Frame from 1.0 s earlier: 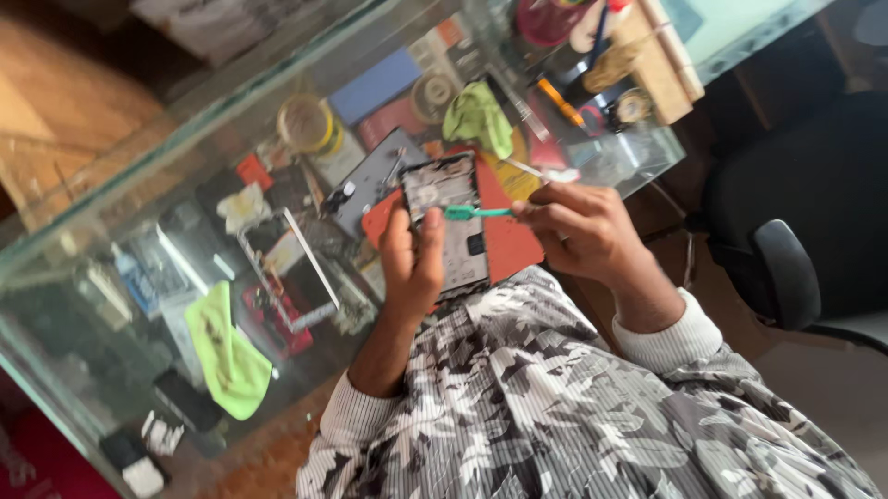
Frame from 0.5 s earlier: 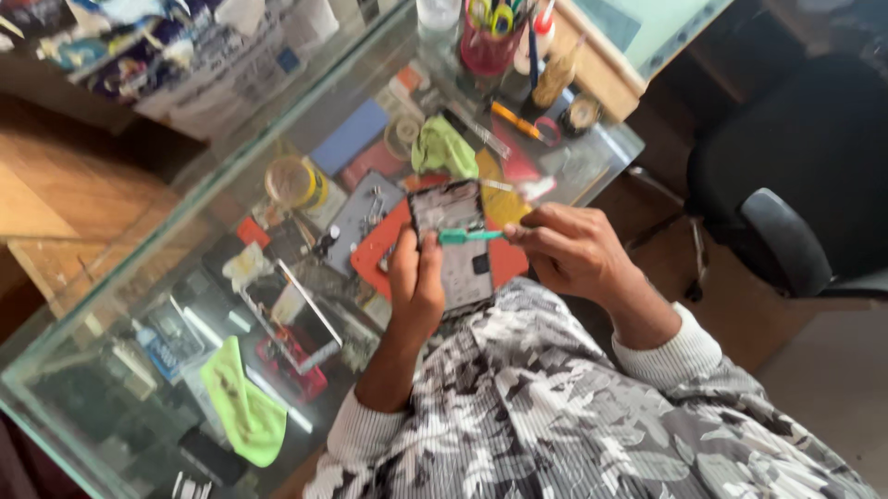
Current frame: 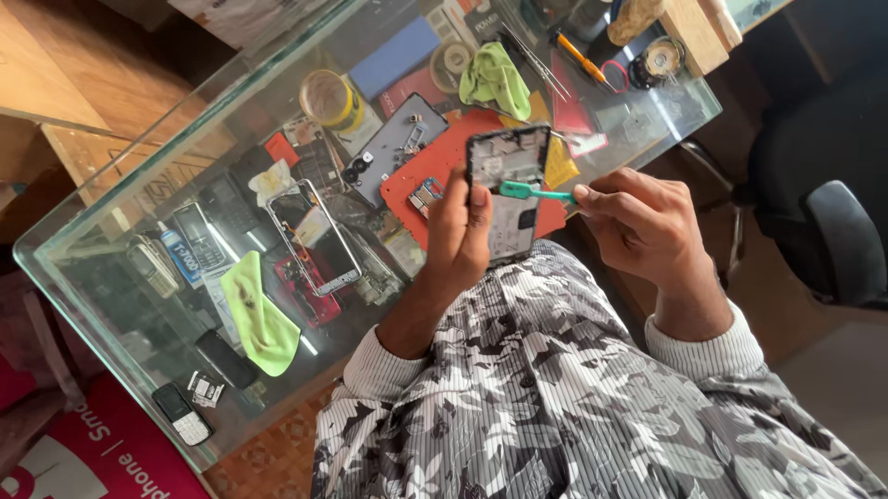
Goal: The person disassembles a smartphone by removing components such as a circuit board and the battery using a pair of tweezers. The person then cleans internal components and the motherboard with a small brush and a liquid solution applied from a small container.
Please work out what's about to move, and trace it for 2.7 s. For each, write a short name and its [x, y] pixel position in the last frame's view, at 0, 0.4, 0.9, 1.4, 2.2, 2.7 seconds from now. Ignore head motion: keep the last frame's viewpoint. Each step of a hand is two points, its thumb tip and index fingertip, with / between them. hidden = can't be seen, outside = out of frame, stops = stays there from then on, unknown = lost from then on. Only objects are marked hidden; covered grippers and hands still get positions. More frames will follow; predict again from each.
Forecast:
opened smartphone chassis: [505, 194] [497, 199] [478, 191] [488, 186] [505, 180] [506, 177]
green toothbrush: [562, 195] [536, 198] [585, 191] [555, 154] [573, 128] [555, 137]
left hand: [482, 185]/[489, 169] [461, 181]/[479, 176] [460, 180]/[464, 160] [496, 183]/[481, 158] [528, 182]/[500, 155] [527, 184]/[488, 154]
right hand: [583, 200]/[577, 194] [577, 202]/[560, 195] [614, 192]/[602, 185] [539, 180]/[555, 153] [551, 155]/[548, 144] [533, 159]/[539, 148]

